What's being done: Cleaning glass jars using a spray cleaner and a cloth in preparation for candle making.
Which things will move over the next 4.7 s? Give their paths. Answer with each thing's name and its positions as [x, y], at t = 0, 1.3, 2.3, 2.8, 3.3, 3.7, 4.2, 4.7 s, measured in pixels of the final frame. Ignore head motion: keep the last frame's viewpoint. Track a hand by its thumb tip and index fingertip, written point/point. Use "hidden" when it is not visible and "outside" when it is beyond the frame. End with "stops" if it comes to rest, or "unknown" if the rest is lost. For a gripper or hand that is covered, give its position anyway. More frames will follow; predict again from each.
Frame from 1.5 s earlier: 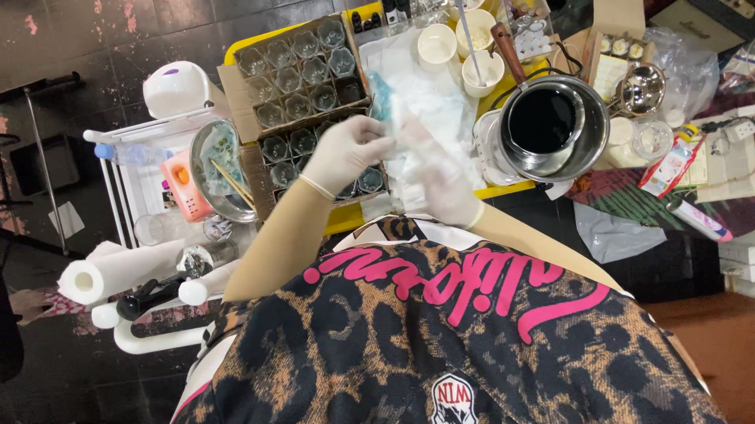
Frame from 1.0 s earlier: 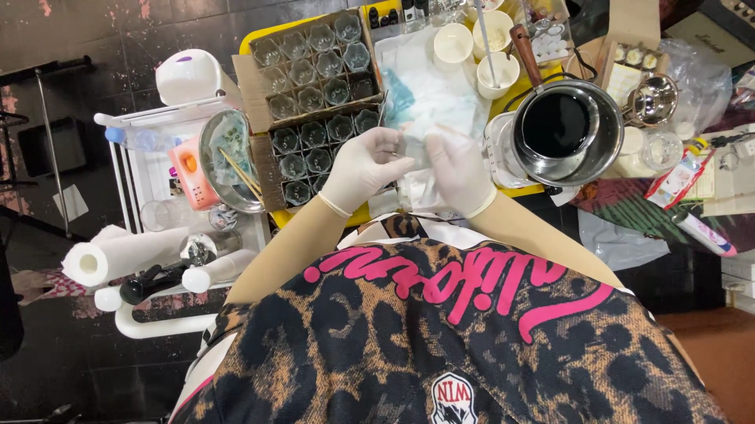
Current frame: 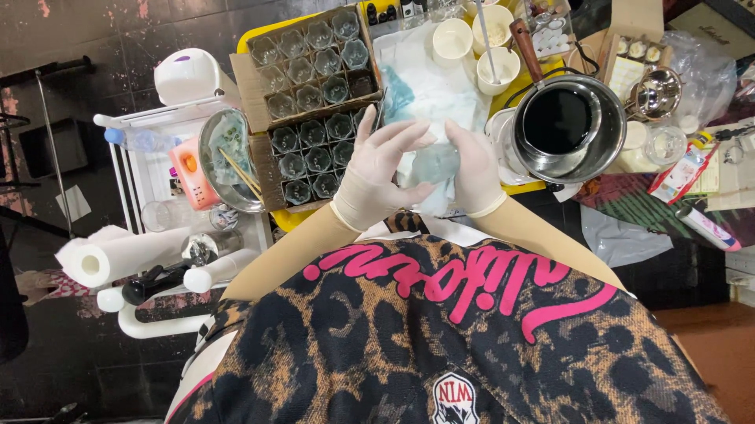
white paper towel: [434, 171] [446, 147] [450, 152] [447, 156] [446, 159] [437, 142] [413, 128] [393, 132]
small glass jar: [434, 163] [390, 132] [361, 71] [357, 77] stops
small glass jar: [328, 62] [328, 62] [328, 62] [328, 62] [328, 54] [363, 71] [381, 134] [378, 148]
left hand: [430, 184]/[422, 124] [418, 152]/[389, 109] [369, 86]/[348, 63] [339, 63]/[311, 57] [346, 69]/[316, 72] [369, 90]/[357, 91] [401, 137]/[391, 116] [412, 164]/[404, 129]
right hand: [445, 150]/[448, 123] [471, 140]/[442, 122] [450, 180]/[461, 148] [458, 183]/[457, 158] [458, 184]/[453, 161] [456, 166]/[451, 140] [434, 137]/[410, 117] [413, 158]/[397, 119]

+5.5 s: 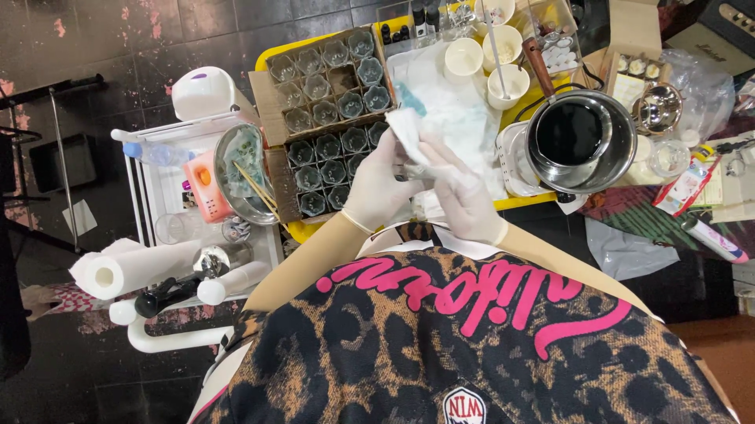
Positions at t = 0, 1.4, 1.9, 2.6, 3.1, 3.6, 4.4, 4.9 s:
white paper towel: [408, 137] [443, 143] [440, 144] [432, 165] [430, 160] [402, 142] [440, 186] [446, 190]
small glass jar: [407, 167] [427, 153] [418, 156] [397, 151] [414, 169] [396, 162] [427, 179] [331, 93]
left hand: [432, 184]/[407, 119] [437, 182]/[416, 120] [428, 177]/[399, 121] [402, 167]/[390, 131] [422, 192]/[416, 137] [418, 179]/[405, 146] [428, 203]/[441, 165] [358, 108]/[329, 75]
right hand: [446, 167]/[430, 142] [459, 158]/[436, 151] [451, 166]/[434, 150] [451, 174]/[434, 157] [457, 146]/[416, 134] [428, 187]/[409, 156] [464, 155]/[427, 154] [463, 202]/[460, 174]

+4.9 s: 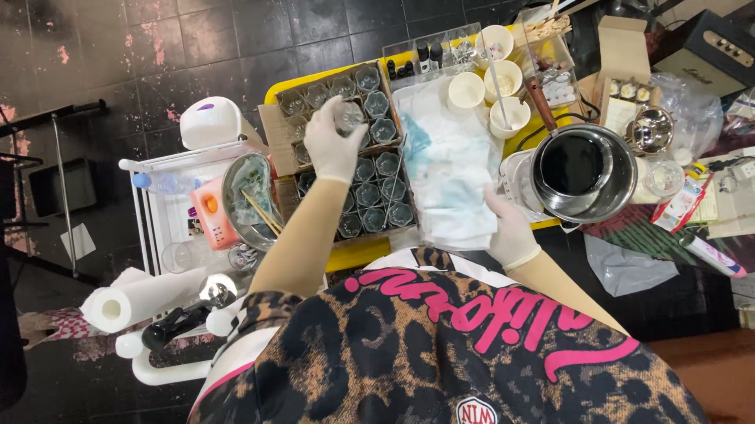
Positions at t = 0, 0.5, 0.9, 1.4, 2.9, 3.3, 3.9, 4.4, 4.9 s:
white paper towel: [455, 207] [464, 213] [457, 211] [452, 215] [424, 196] [422, 174] [448, 194] [453, 191] [452, 190]
small glass jar: hidden hidden hidden [315, 111] [403, 174] [406, 177] [411, 183] [441, 183] [432, 182]
left hand: [368, 130]/[342, 99] [351, 114]/[328, 101] [336, 123]/[304, 108] [328, 120]/[308, 114] [421, 194]/[384, 140] [421, 192]/[379, 139] [434, 200]/[416, 167] [442, 203]/[417, 152] [437, 204]/[423, 148]
right hand: [472, 219]/[469, 191] [492, 228]/[484, 195] [482, 219]/[470, 196] [473, 225]/[467, 196] [436, 174]/[409, 160] [445, 188]/[417, 164] [470, 173]/[430, 178] [472, 176]/[450, 164] [476, 161]/[438, 159]

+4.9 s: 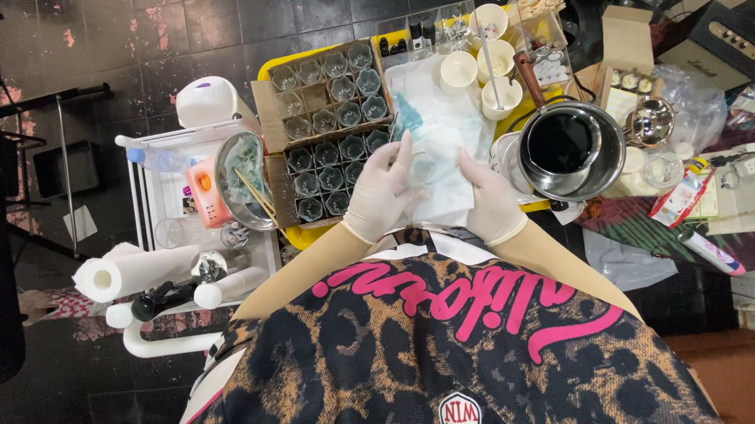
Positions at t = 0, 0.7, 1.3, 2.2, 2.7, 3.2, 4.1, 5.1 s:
white paper towel: [439, 179] [421, 167] [439, 192] [446, 203] [446, 200] [446, 201] [421, 170] [448, 197]
small glass jar: [419, 171] [404, 155] [424, 181] [312, 106] stops
small glass jar: [290, 102] [290, 102] [290, 102] [287, 109] [286, 111] [286, 111] [406, 180] [430, 186]
left hand: [424, 194]/[410, 136] [412, 159]/[404, 128] [426, 196]/[429, 160] [330, 114]/[306, 97] [301, 115]/[256, 100] [297, 113]/[239, 87] [428, 195]/[383, 125] [434, 202]/[436, 164]
right hand: [464, 150]/[426, 147] [438, 193]/[420, 168] [465, 152]/[426, 150] [475, 175]/[437, 172] [472, 196]/[454, 186] [475, 190]/[448, 184] [433, 186]/[418, 162] [447, 177]/[433, 165]

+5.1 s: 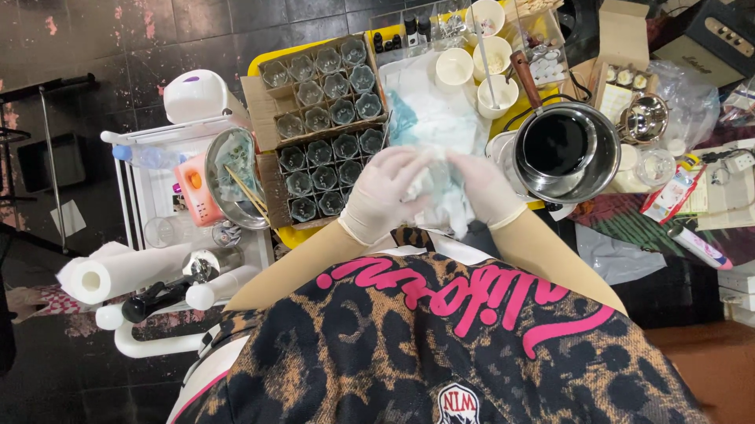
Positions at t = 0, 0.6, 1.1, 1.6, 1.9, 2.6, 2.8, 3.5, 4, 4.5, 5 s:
white paper towel: [444, 191] [412, 175] [446, 179] [450, 181] [447, 184] [445, 192] [444, 194] [415, 158] [426, 180] [438, 181] [472, 163]
small glass jar: [425, 179] [398, 182] [281, 115] [279, 102] stops
small glass jar: [316, 119] [316, 119] [316, 119] [316, 119] [316, 119] [313, 115] [311, 118] [375, 143] [410, 178] [432, 187] [420, 184]
left hand: [429, 196]/[431, 157] [389, 156]/[410, 152] [303, 116]/[265, 95] [295, 105]/[263, 90] [315, 123]/[299, 122] [332, 126]/[308, 119] [327, 126]/[307, 121] [381, 141]/[371, 148] [418, 177]/[411, 167] [438, 206]/[437, 164] [434, 203]/[422, 172]
right hand: [443, 171]/[429, 159] [430, 211]/[411, 196] [457, 182]/[464, 149] [467, 178]/[450, 165] [459, 189]/[446, 165] [456, 201]/[440, 180] [455, 202]/[439, 180] [439, 182]/[425, 152] [437, 170]/[425, 148] [454, 147]/[423, 141] [465, 148]/[451, 148]

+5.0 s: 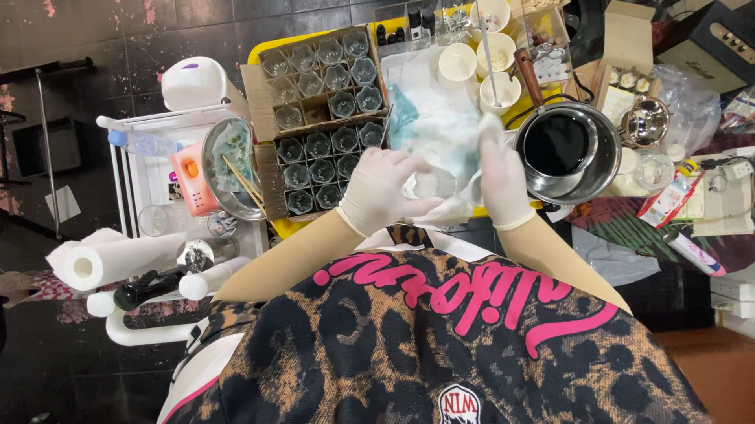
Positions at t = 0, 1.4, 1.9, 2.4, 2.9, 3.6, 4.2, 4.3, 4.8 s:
white paper towel: [477, 165] [439, 192] [432, 193] [430, 194] [429, 196] [425, 199] [425, 197] [427, 194] [430, 160]
small glass jar: [425, 185] [322, 112] [315, 116] stops
small glass jar: [289, 117] [289, 117] [289, 117] [284, 124] [283, 121] [282, 124] [281, 122] [279, 121] [403, 155]
left hand: [438, 204]/[427, 173] [340, 116]/[309, 116] [297, 126]/[265, 118] [303, 129]/[274, 120] [301, 130]/[265, 114] [303, 128]/[273, 122] [297, 132]/[270, 115] [296, 128]/[271, 113] [397, 167]/[391, 142]
right hand: [471, 149]/[456, 149] [468, 169]/[444, 168] [458, 176]/[439, 171] [454, 175]/[432, 175] [454, 186]/[434, 181] [449, 187]/[436, 188] [449, 182]/[437, 188] [449, 181]/[434, 185] [440, 154]/[429, 134]

